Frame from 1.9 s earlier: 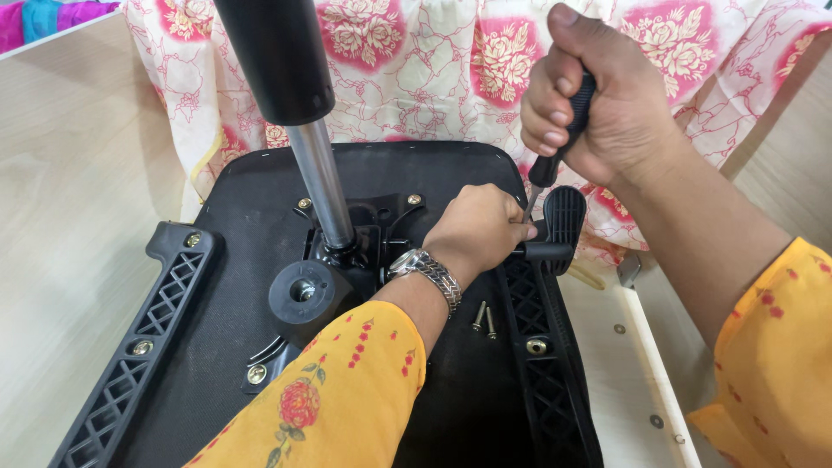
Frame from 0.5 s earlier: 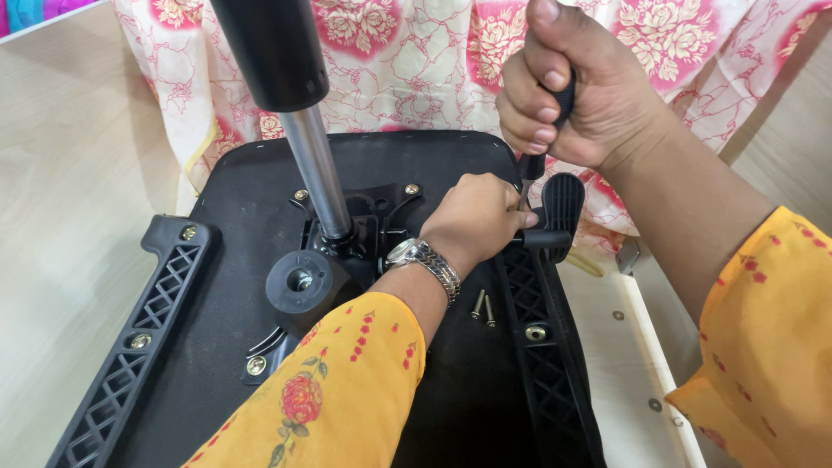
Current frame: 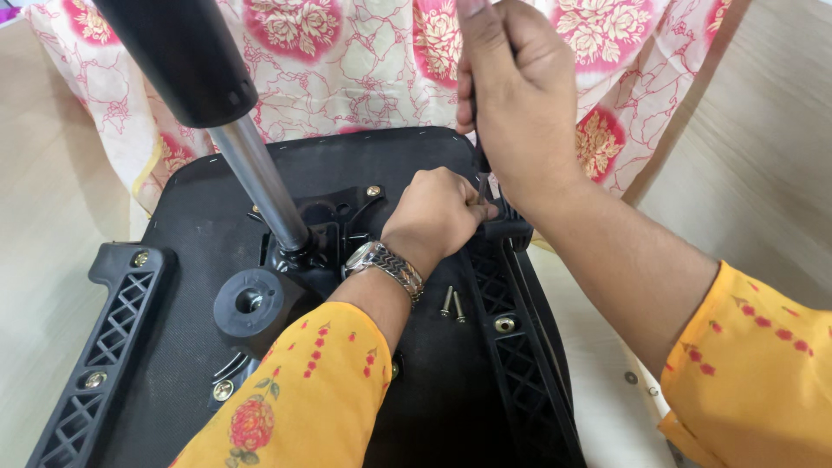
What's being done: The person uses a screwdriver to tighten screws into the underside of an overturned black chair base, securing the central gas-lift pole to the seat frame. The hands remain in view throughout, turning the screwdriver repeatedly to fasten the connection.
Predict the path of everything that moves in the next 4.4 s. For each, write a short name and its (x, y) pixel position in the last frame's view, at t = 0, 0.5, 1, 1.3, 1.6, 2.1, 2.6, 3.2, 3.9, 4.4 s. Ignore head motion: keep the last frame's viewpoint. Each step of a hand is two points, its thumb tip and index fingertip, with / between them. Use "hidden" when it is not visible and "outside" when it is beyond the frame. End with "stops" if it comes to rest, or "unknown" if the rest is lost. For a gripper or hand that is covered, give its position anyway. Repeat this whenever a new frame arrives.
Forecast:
black-handled screwdriver: (481, 146) (504, 124) (505, 126) (499, 129) (494, 122) (489, 124) (495, 123) (502, 122) (488, 136) (471, 101)
left hand: (496, 212)/(476, 217) (498, 211)/(483, 212) (496, 210)/(484, 210) (500, 209)/(483, 210) (500, 209)/(477, 216) (493, 201)/(478, 207) (482, 197)/(476, 196) (474, 210)/(477, 211) (503, 200)/(482, 209) (488, 194)/(475, 202)
right hand: outside/(465, 62) outside/(528, 66) outside/(496, 47) outside/(511, 62) outside/(508, 62) outside/(479, 47) (402, 27)/(414, 118) outside/(510, 49) (441, 42)/(480, 107) (423, 64)/(433, 79)

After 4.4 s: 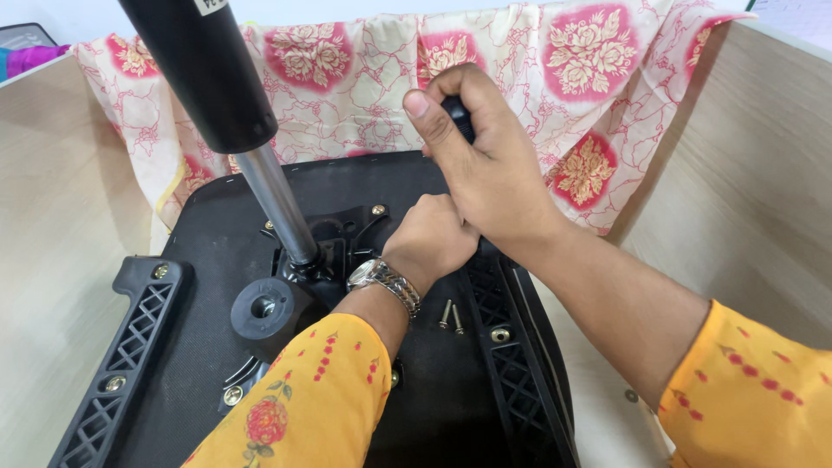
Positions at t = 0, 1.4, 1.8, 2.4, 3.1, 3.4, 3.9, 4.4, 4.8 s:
black-handled screwdriver: (460, 130) (486, 151) (493, 151) (474, 154) (483, 148) (488, 145) (488, 148) (492, 153) (501, 152)
right hand: (418, 100)/(428, 111) (477, 19)/(490, 101) (472, 39)/(506, 106) (465, 45)/(463, 106) (472, 28)/(476, 91) (478, 27)/(484, 81) (485, 28)/(488, 83) (478, 36)/(500, 103) (505, 45)/(505, 108)

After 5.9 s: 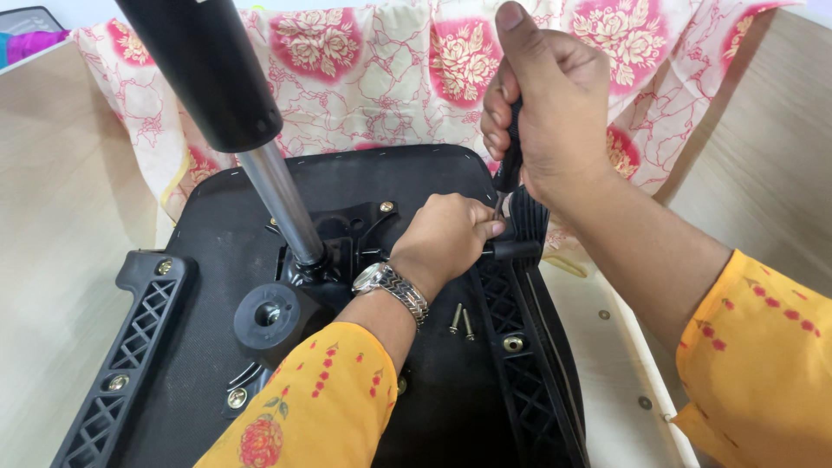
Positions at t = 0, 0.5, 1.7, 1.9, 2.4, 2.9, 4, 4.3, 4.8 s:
black-handled screwdriver: (512, 151) (494, 158) (494, 148) (495, 158) (516, 159) (496, 154) (514, 143) (520, 146) (509, 147)
left hand: (502, 228)/(498, 220) (501, 229)/(493, 222) (499, 230)/(488, 229) (500, 231)/(492, 227) (502, 233)/(495, 228) (501, 231)/(493, 227) (480, 222)/(493, 213) (506, 212)/(498, 204) (504, 218)/(499, 212)
right hand: (517, 13)/(521, 100) (464, 46)/(478, 118) (506, 19)/(487, 87) (512, 14)/(500, 66) (520, 53)/(518, 119) (495, 28)/(488, 69) (519, 31)/(537, 92) (525, 32)/(536, 82) (510, 20)/(507, 88)

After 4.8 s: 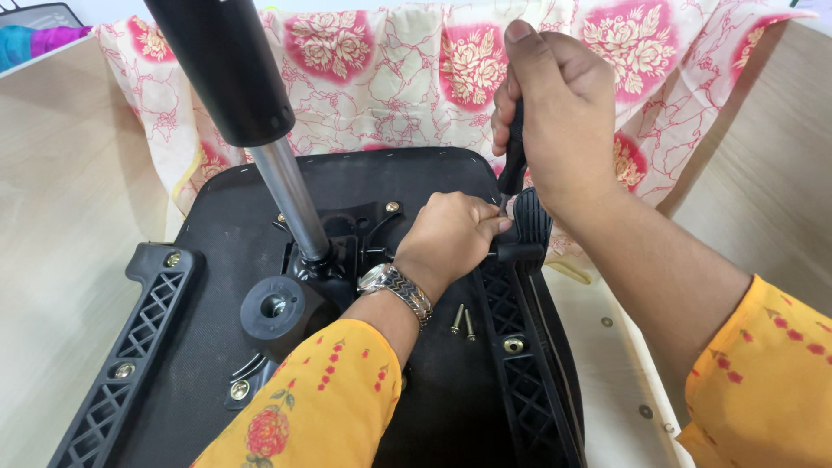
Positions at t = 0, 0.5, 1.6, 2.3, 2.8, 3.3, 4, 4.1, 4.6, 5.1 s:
black-handled screwdriver: (515, 151) (527, 155) (542, 149) (511, 150) (526, 151) (500, 155) (527, 156) (525, 156) (513, 146) (525, 152)
right hand: (518, 26)/(515, 93) (528, 25)/(551, 103) (570, 18)/(577, 88) (496, 20)/(499, 77) (516, 45)/(532, 114) (475, 58)/(479, 110) (522, 23)/(564, 105) (518, 24)/(560, 104) (514, 23)/(496, 78) (508, 20)/(524, 94)

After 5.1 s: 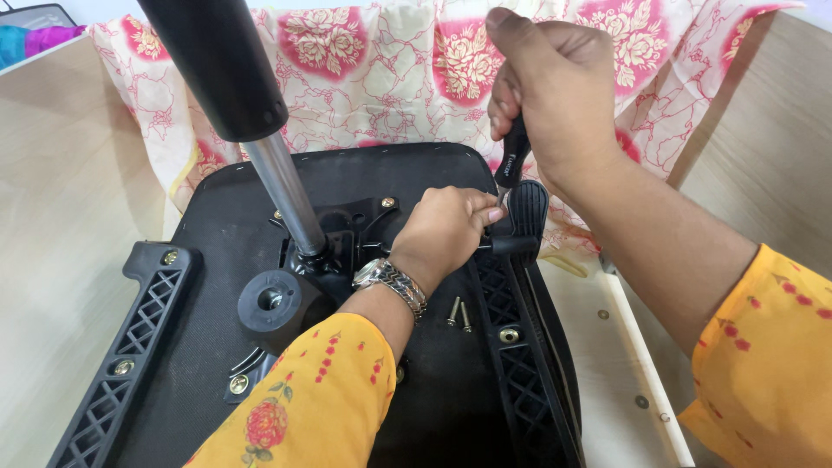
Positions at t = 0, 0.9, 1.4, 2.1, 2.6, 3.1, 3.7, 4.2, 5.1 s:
black-handled screwdriver: (515, 146) (505, 136) (524, 138) (507, 144) (501, 138) (508, 142) (504, 139) (493, 161) (506, 143)
left hand: (500, 210)/(496, 201) (488, 218)/(496, 214) (491, 213)/(494, 206) (487, 219)/(494, 214) (488, 220)/(491, 207) (515, 184)/(500, 183) (506, 186)/(499, 196) (509, 186)/(502, 195) (501, 191)/(505, 184)
right hand: (496, 14)/(514, 88) (467, 65)/(500, 60) (507, 110)/(513, 90) (490, 126)/(472, 98) (479, 115)/(490, 91) (482, 100)/(497, 77) (469, 19)/(521, 79) outside/(497, 80) (476, 16)/(516, 87)

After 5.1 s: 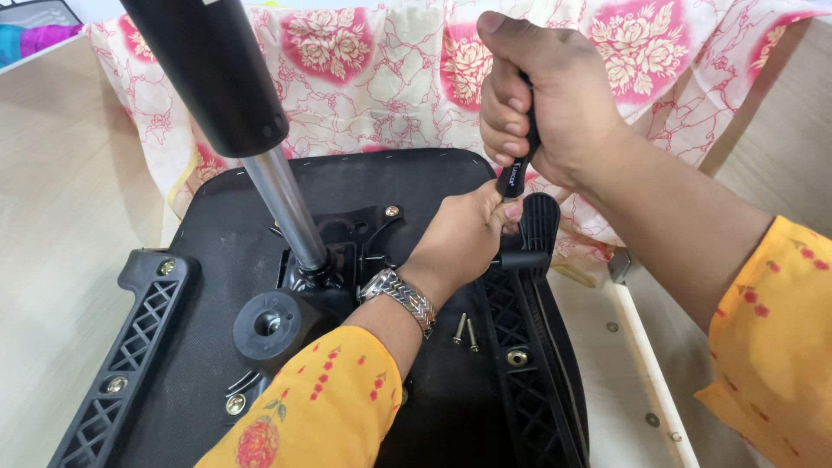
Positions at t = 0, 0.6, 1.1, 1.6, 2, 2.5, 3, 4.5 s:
black-handled screwdriver: (520, 156) (509, 181) (517, 157) (508, 184) (535, 156) (530, 152) (530, 154) (521, 153)
left hand: (513, 204)/(517, 197) (516, 204)/(512, 205) (514, 199)/(515, 209) (520, 204)/(504, 182) (517, 202)/(512, 186) (510, 205)/(506, 185) (511, 205)/(506, 178) (514, 205)/(508, 198)
right hand: (494, 23)/(535, 100) outside/(528, 87) (503, 32)/(532, 104) outside/(543, 85) (560, 18)/(550, 81) (545, 20)/(539, 86) (546, 22)/(537, 87) (524, 30)/(525, 83)

